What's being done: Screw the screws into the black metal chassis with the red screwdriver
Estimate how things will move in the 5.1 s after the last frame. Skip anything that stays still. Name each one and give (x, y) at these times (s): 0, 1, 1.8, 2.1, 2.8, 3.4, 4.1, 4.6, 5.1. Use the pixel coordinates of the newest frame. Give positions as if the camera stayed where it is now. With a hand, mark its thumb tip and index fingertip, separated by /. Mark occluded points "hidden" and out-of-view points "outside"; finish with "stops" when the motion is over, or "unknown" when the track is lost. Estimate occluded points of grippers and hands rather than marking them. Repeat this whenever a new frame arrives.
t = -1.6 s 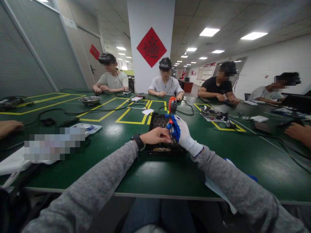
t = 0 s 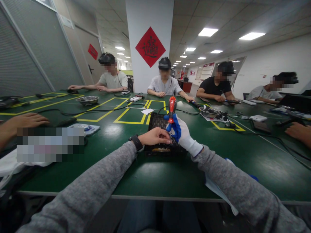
right hand: (175, 116)/(167, 118) (175, 115)/(167, 117) (176, 116)/(168, 117) (175, 116)/(168, 118) (174, 116)/(173, 120) (174, 116)/(170, 116) stops

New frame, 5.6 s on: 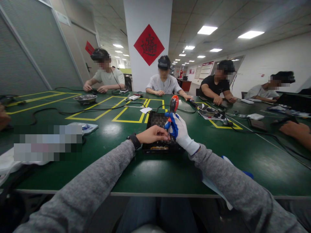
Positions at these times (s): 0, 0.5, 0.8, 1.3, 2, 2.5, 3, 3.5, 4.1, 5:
red and black screwdriver: (172, 115) (172, 115) (172, 116) (172, 116) (172, 115) (171, 116) (170, 115) (174, 113) (149, 100) (143, 122)
black metal chassis: (162, 132) (162, 132) (162, 132) (162, 132) (162, 132) (162, 132) (162, 132) (162, 132) (161, 133) (196, 120)
small gold circuit board: (159, 148) (159, 148) (159, 148) (159, 148) (159, 148) (159, 148) (159, 148) (159, 148) (159, 148) (208, 139)
left hand: (169, 140)/(169, 141) (169, 141)/(169, 142) (169, 141)/(168, 141) (169, 140)/(168, 141) (169, 141)/(169, 143) (169, 142)/(167, 140) (169, 141)/(167, 141) (169, 138)/(169, 139) (147, 112)/(149, 120) (142, 127)/(140, 130)
right hand: (173, 114)/(168, 115) (173, 114)/(168, 115) (172, 114)/(169, 116) (172, 114)/(168, 115) (174, 114)/(168, 116) (171, 115)/(172, 118) (172, 114)/(168, 115) (175, 113)/(173, 116) (181, 112)/(172, 112) (202, 114)/(204, 117)

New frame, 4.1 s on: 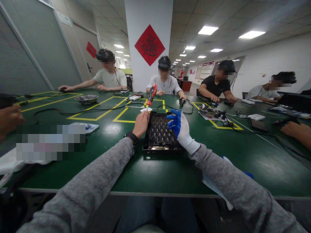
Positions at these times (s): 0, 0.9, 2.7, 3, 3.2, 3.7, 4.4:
red and black screwdriver: (150, 100) (144, 122) stops
black metal chassis: (162, 132) (196, 119) hidden (224, 135) (225, 135) (227, 136) hidden
small gold circuit board: (159, 148) (209, 139) hidden hidden hidden hidden hidden
left hand: (148, 112)/(150, 119) (143, 127)/(140, 129) stops
right hand: (181, 111)/(173, 111) (203, 114)/(204, 116) unknown

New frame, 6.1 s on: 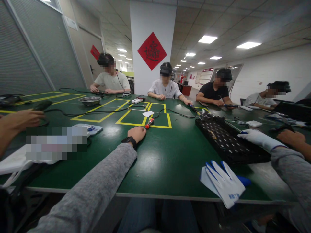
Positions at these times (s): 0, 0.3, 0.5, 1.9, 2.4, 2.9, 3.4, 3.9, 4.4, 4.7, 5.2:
red and black screwdriver: (148, 126) (147, 126) (144, 123) (171, 122) (171, 121) (172, 124) (172, 123) (170, 124) (172, 124) (174, 120) (172, 120)
black metal chassis: (227, 138) (211, 128) (182, 133) (163, 140) stops
small gold circuit board: (213, 135) (197, 122) (170, 125) (156, 133) stops
left hand: (147, 130)/(143, 133) (146, 129)/(143, 133) (144, 127)/(142, 131) (151, 131)/(158, 123) (150, 131)/(158, 125) (151, 131)/(158, 125) (151, 131)/(158, 128) (153, 128)/(157, 131) (164, 132)/(162, 135) (166, 137)/(163, 139) (165, 132)/(163, 137)
right hand: (238, 136)/(240, 137) (221, 125)/(224, 128) (193, 129)/(197, 133) (173, 117)/(169, 120) (174, 117)/(168, 117) (175, 120)/(169, 119) (173, 121)/(168, 118) (172, 121)/(168, 119) (174, 121)/(170, 118) (172, 122)/(169, 120) (172, 123)/(171, 122)

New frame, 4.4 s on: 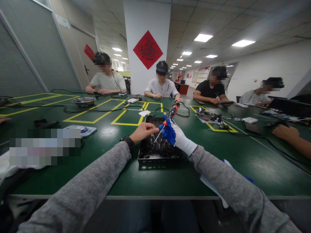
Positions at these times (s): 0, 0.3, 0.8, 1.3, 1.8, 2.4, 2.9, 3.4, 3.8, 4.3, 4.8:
red and black screwdriver: (166, 122) (167, 119) (166, 119) (167, 119) (182, 117) (178, 122) (174, 128) stops
small gold circuit board: (151, 132) (151, 132) (151, 132) (151, 132) (151, 132) hidden hidden hidden hidden hidden (158, 132)
left hand: (159, 131)/(157, 134) (160, 136)/(158, 138) (159, 131)/(158, 137) (155, 126)/(152, 135) (152, 131)/(155, 128) (153, 132)/(155, 130) (154, 132)/(155, 131) (155, 130)/(155, 129) (157, 133)/(156, 132) (156, 132)/(157, 132) (156, 129)/(156, 129)
right hand: (168, 119)/(164, 117) (166, 121)/(163, 118) (166, 122)/(165, 121) (167, 121)/(166, 120) (180, 116)/(181, 116) (170, 126)/(173, 126) (162, 149)/(157, 147) (159, 143)/(153, 140) (150, 147)/(148, 146) (150, 146)/(152, 145) (163, 133)/(164, 134)

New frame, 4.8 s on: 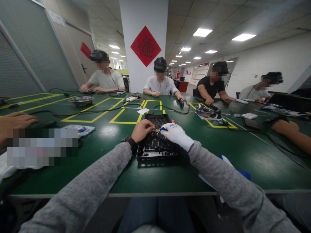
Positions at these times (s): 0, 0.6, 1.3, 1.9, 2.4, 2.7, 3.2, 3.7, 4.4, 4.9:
small gold circuit board: (156, 130) (157, 126) (156, 128) (150, 152) (150, 151) (151, 151) (151, 151) (152, 150) stops
left hand: (154, 127)/(154, 127) (157, 128)/(157, 123) (156, 128)/(156, 127) (143, 128)/(147, 119) unknown
right hand: (162, 130)/(163, 131) (160, 130)/(159, 124) (159, 130)/(157, 127) (156, 149)/(153, 147) (157, 149)/(156, 148) (156, 149)/(155, 148) (156, 151)/(156, 149) (157, 150)/(159, 149) stops

